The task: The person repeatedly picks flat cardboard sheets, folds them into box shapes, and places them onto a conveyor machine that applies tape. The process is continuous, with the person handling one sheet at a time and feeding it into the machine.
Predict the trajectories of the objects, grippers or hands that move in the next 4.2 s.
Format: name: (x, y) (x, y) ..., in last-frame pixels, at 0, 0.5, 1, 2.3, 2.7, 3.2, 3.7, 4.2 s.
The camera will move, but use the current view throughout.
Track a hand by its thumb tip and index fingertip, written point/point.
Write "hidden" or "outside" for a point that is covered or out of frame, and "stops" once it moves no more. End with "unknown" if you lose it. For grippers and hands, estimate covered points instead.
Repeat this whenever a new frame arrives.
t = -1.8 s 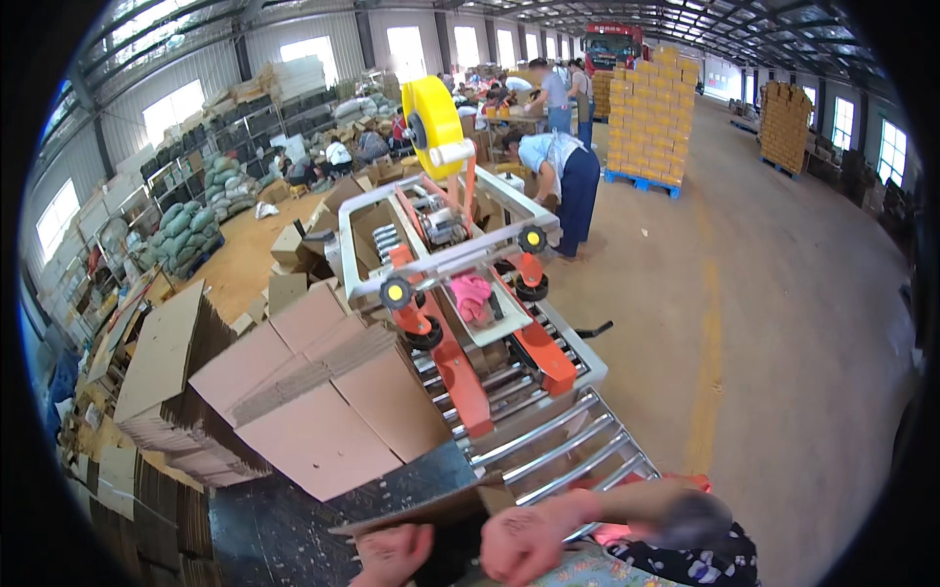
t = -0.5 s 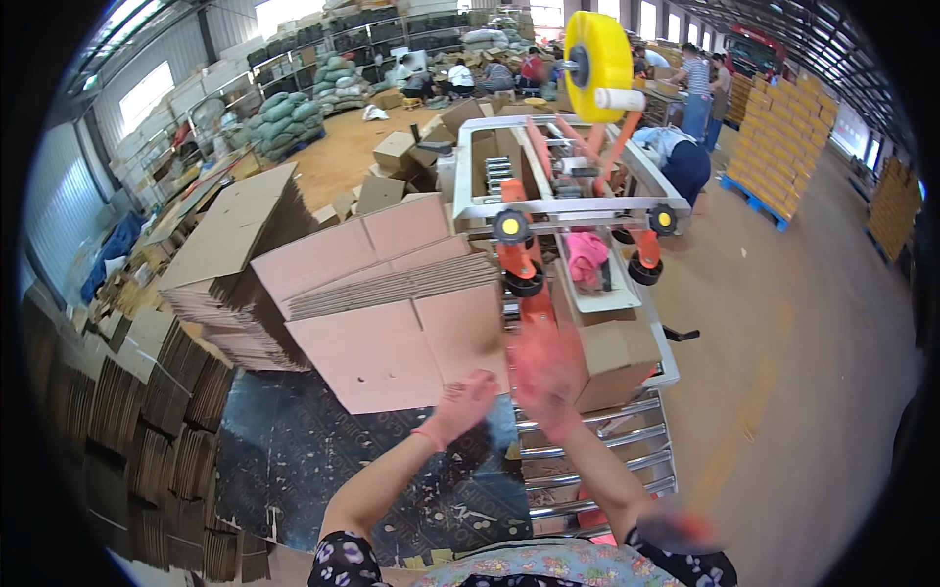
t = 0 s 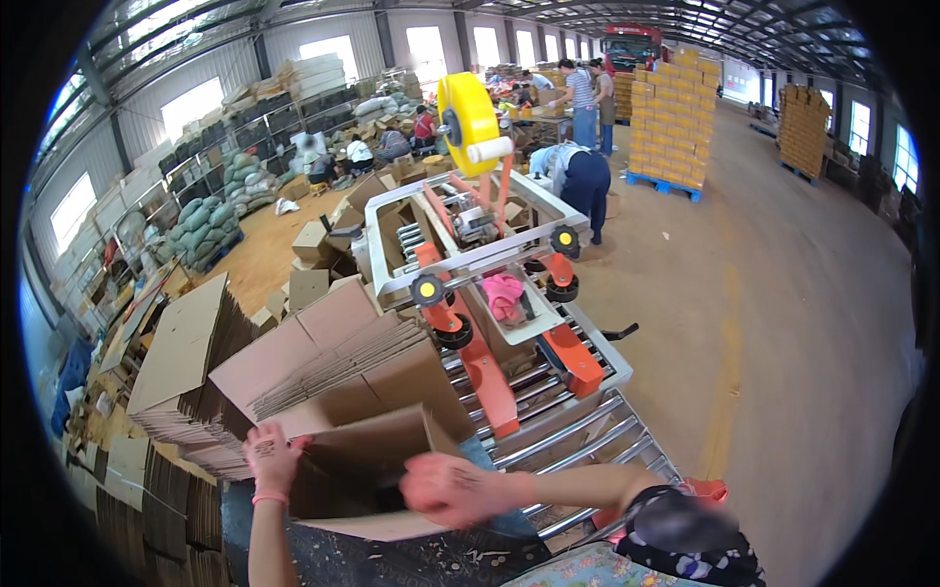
brown cardboard box: (374, 473) (483, 540) (586, 473) hidden hidden hidden hidden hidden
brown cardboard box: (374, 393) (374, 393) (374, 393) (462, 538) (474, 556) (612, 449) (550, 359) hidden
brown cardboard box: hidden hidden hidden (366, 415) (366, 415) (366, 415) (373, 407) (386, 454)
left hand: (318, 444)/(293, 436) outside/(461, 564) (549, 431)/(538, 410) (413, 531)/(399, 530) (447, 580)/(441, 544) (585, 389)/(579, 371) (406, 437)/(396, 424) (319, 423)/(295, 410)
right hand: (428, 510)/(429, 504) (491, 565)/(464, 552) (658, 494)/(652, 480) (530, 585)/(538, 574) (489, 530)/(473, 509) (660, 475)/(662, 460) (378, 402)/(367, 368) (422, 480)/(428, 474)

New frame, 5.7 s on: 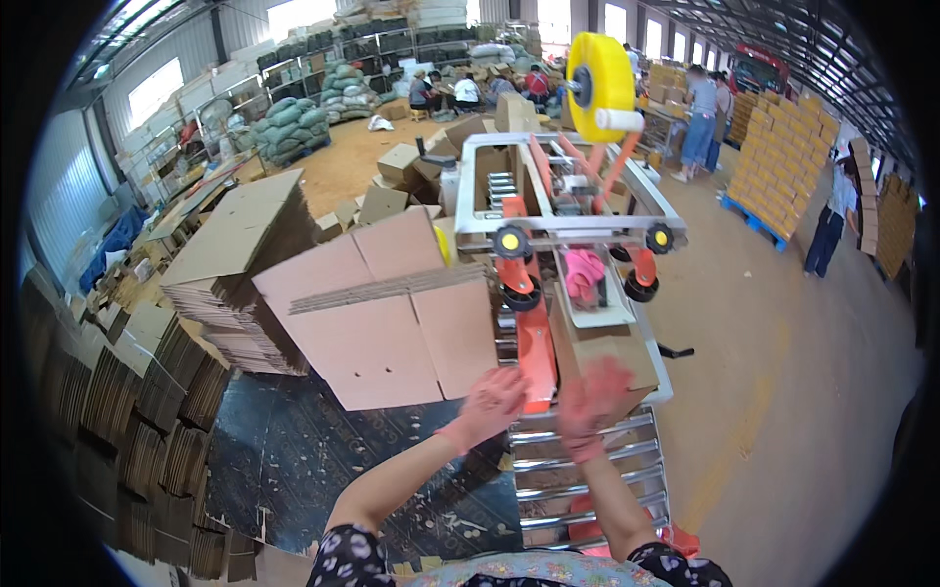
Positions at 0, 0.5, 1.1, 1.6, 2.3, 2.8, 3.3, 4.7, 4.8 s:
brown cardboard box: (394, 346) (395, 359) (461, 508) (543, 490) (606, 348) hidden hidden hidden hidden
brown cardboard box: hidden (400, 327) (400, 327) (400, 327) (397, 334) (408, 427) (478, 501) hidden hidden
brown cardboard box: hidden hidden hidden hidden hidden (407, 332) (407, 332) (385, 355) (394, 370)
left hand: (525, 399)/(527, 383) (360, 348)/(345, 331) (414, 557)/(423, 537) (507, 441)/(508, 427) (445, 387)/(438, 368) (325, 371)/(309, 361) (424, 549)/(440, 514) (363, 351)/(351, 324) (338, 339)/(321, 325)
right hand: (563, 385)/(573, 365) (405, 378)/(403, 365) (461, 552)/(445, 534) (613, 528)/(614, 510) (416, 327)/(418, 294) (482, 494)/(482, 480) (471, 522)/(463, 499) (397, 358)/(391, 331) (410, 406)/(414, 399)

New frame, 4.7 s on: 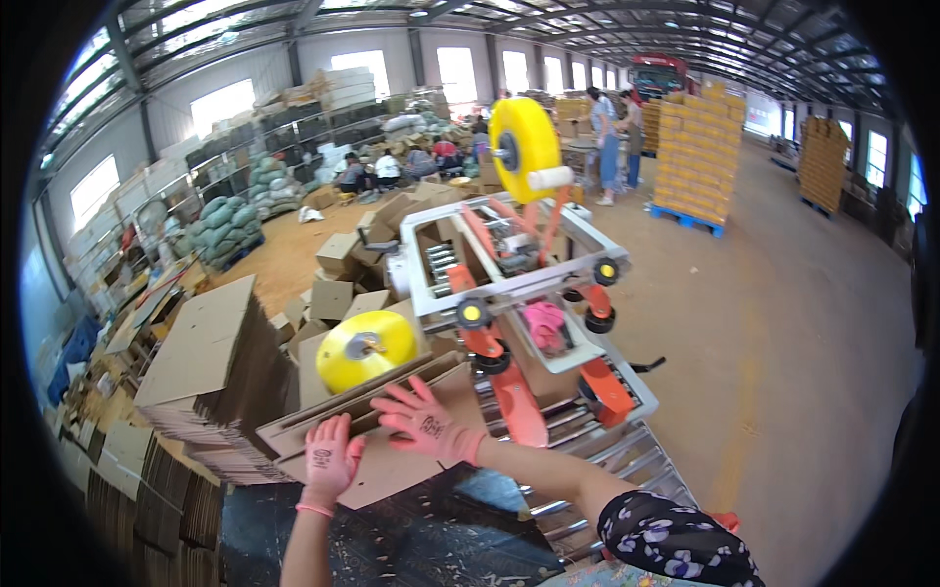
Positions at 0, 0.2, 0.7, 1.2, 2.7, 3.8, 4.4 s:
brown cardboard box: (385, 440) (398, 453) (516, 553) (564, 543) hidden hidden hidden
brown cardboard box: hidden (444, 412) (444, 412) (444, 412) (527, 546) (625, 456) (591, 408)
left hand: (361, 441)/(344, 417) (334, 434)/(313, 423) outside/(491, 574) (508, 511)/(491, 488) (449, 562)/(438, 558) (599, 397)/(602, 390) (589, 423)/(594, 396)
right hand: (397, 441)/(386, 417) (425, 482)/(427, 475) outside (631, 550)/(626, 530) outside/(561, 586) (684, 485)/(678, 474) (615, 434)/(617, 418)

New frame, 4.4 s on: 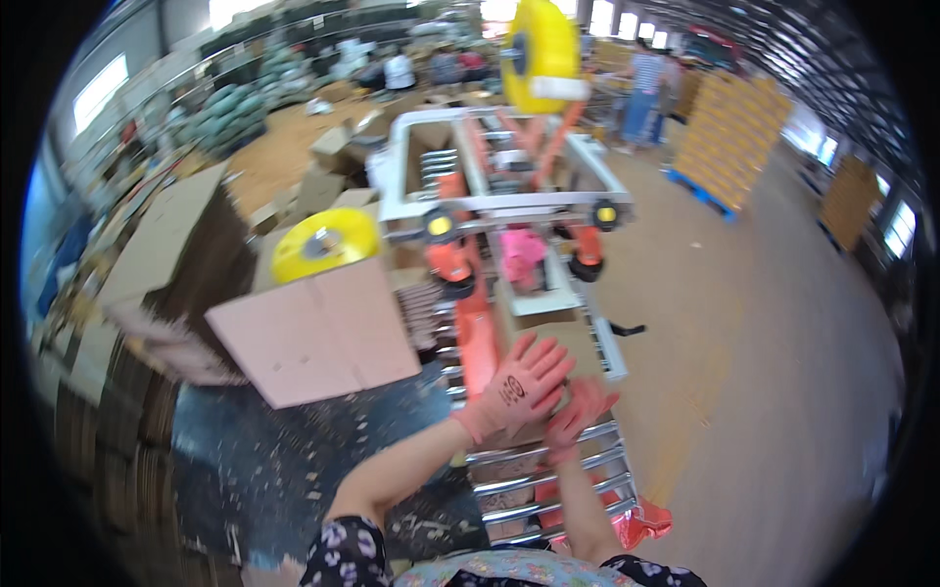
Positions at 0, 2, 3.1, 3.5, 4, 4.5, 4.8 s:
brown cardboard box: (316, 335) (450, 532) (595, 457) (545, 341) (458, 286) hidden hidden
stack of flat cardboard sheets: (173, 257) (173, 257) (173, 257) (173, 257) (173, 257) (173, 257) (183, 276)
left hand: (541, 378)/(553, 349) (378, 524)/(362, 533) (587, 383)/(586, 361) (436, 443)/(427, 421) (243, 490)/(233, 480) (141, 357)/(149, 350) (133, 331)/(145, 323)
right hand: (568, 397)/(573, 379) (432, 537)/(410, 499) (607, 500)/(614, 486) (509, 402)/(528, 376) (322, 477)/(298, 473) (254, 369)/(258, 366) (249, 320)/(252, 320)

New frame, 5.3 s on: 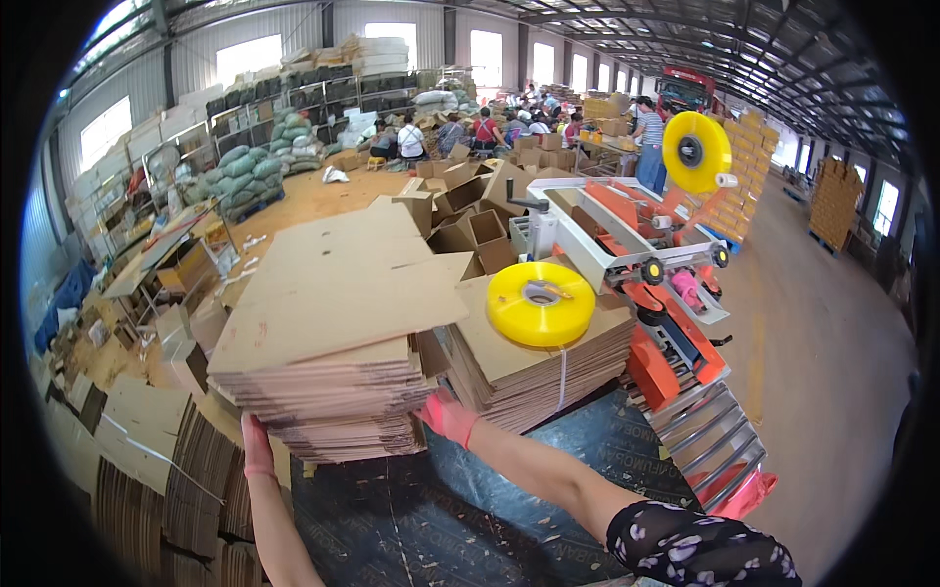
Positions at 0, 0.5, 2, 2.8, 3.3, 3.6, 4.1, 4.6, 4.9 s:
stack of flat cardboard sheets: (338, 323) (434, 429) (633, 502) (660, 456) (669, 442) (630, 414) (614, 361) stops
brown cardboard box: hidden hidden hidden hidden hidden hidden (573, 476) (616, 460) (623, 486)
left hand: (252, 406)/(258, 395) (397, 547)/(412, 534) (472, 556)/(482, 560) (443, 416)/(445, 424) (458, 393)/(462, 406) (447, 445)/(456, 457) (588, 552)/(577, 558) (642, 498)/(630, 483) (615, 490)/(595, 468)
right hand: (426, 379)/(411, 380) (527, 511)/(504, 509) (722, 454)/(700, 462) (677, 408)/(649, 394) (679, 393)/(655, 385) (672, 331)/(665, 318) (715, 389)/(700, 394) (671, 441)/(670, 414) (722, 495)/(723, 488)

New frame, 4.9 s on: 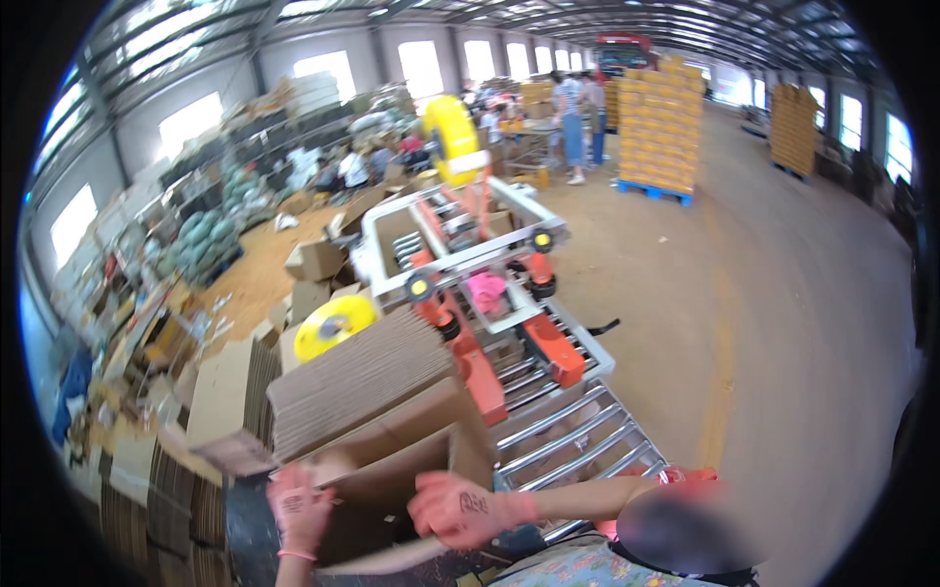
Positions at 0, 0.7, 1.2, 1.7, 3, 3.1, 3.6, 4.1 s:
brown cardboard box: (389, 499) (455, 524) (595, 438) (524, 345) hidden hidden hidden hidden
brown cardboard box: (389, 426) (389, 426) (389, 426) (386, 449) (533, 477) (585, 445) (528, 353) hidden
left hand: (341, 499)/(318, 477) (428, 550)/(409, 514) (550, 390)/(548, 384) (411, 463)/(403, 451) (489, 449)/(484, 441) (540, 409)/(535, 396) (429, 456)/(423, 450) (394, 503)/(393, 505)
right hand: (443, 535)/(439, 527) (473, 495)/(448, 470) (645, 470)/(638, 459) (400, 421)/(393, 391) (608, 491)/(600, 477) (645, 473)/(639, 461) (425, 407)/(423, 379) (415, 461)/(414, 450)

